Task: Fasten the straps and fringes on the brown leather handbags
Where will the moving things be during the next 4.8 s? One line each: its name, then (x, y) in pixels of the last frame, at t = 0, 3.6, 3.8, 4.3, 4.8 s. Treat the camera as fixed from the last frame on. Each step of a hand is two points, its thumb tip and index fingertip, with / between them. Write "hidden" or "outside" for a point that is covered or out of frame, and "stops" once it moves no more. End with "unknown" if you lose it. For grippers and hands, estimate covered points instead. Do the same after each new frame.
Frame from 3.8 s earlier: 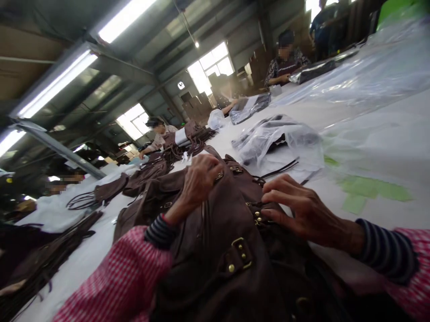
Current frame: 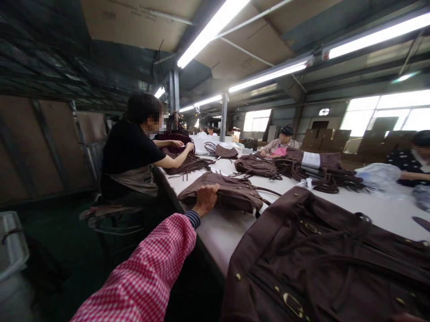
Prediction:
brown leather handbag: (222, 192) (325, 256) (326, 258) (318, 253) (321, 254)
left hand: (216, 190)/(218, 191) outside outside outside outside

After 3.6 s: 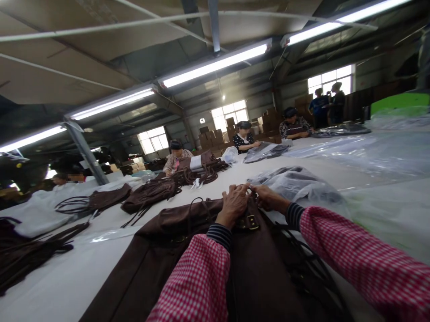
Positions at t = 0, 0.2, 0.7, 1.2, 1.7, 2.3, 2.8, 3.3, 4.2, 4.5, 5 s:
brown leather handbag: (198, 259) (198, 262) (197, 260) (194, 262) (189, 270) (199, 271) (204, 284) (234, 302) outside outside outside
left hand: (248, 195)/(251, 185) (244, 188)/(245, 189) (247, 194)/(244, 186) (234, 181)/(236, 181) (232, 171)/(237, 180) (222, 175)/(221, 183) (219, 179)/(217, 186) (253, 215)/(270, 211) (227, 242)/(232, 253) (203, 244)/(221, 230) (234, 271)/(222, 261)
right hand: (250, 185)/(251, 192) (254, 179)/(257, 186) (249, 188)/(251, 190) (249, 183)/(256, 186) (233, 177)/(234, 178) (265, 198)/(263, 203) unknown

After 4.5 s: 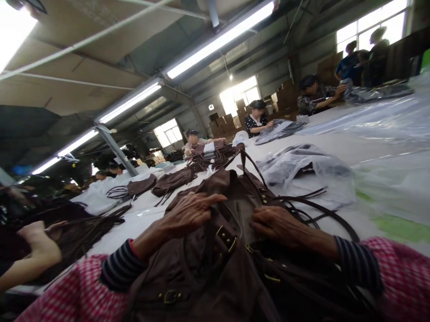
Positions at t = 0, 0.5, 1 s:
brown leather handbag: (205, 255) (209, 258) (212, 262)
left hand: (210, 209)/(225, 200) (234, 226)/(227, 221) (221, 210)/(219, 223)
right hand: (250, 223)/(259, 231) (242, 210)/(239, 209) (242, 210)/(239, 208)

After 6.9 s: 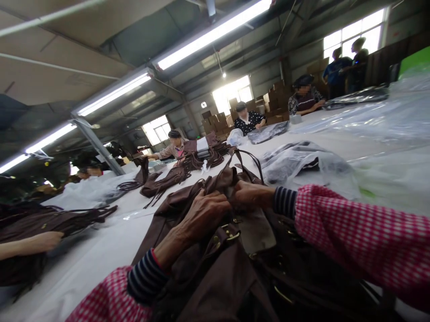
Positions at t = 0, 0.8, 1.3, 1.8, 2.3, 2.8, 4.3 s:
brown leather handbag: (212, 255) (205, 256) (208, 260) (209, 259) (209, 262) (213, 251) (210, 222)
left hand: (229, 213)/(226, 217) (220, 219)/(225, 212) (228, 218)/(229, 216) (227, 219)/(229, 217) (230, 218)/(231, 219) (228, 198)/(229, 202) (230, 195)/(230, 198)

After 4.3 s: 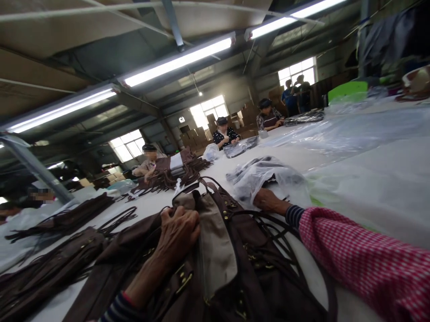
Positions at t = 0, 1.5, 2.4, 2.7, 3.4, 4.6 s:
brown leather handbag: (171, 264) outside outside (172, 319) (167, 297) outside
folded brown shoulder strap with white wrap: hidden hidden (249, 255) (249, 255) (252, 249) (236, 260)

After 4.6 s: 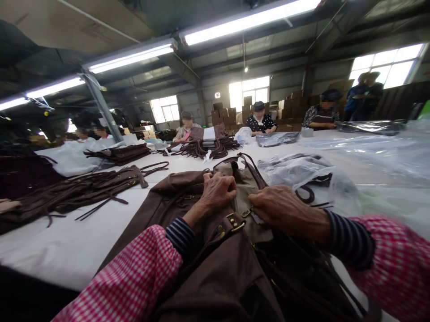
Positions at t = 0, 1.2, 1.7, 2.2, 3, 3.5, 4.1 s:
folded brown shoulder strap with white wrap: (269, 227) (262, 221) (263, 221) (262, 222) (261, 219) stops
right hand: (258, 209)/(260, 211) (255, 207)/(251, 203) (255, 205)/(252, 204) (253, 205)/(252, 206) (246, 197)/(246, 197) (244, 194)/(243, 196) (240, 196)/(241, 198)

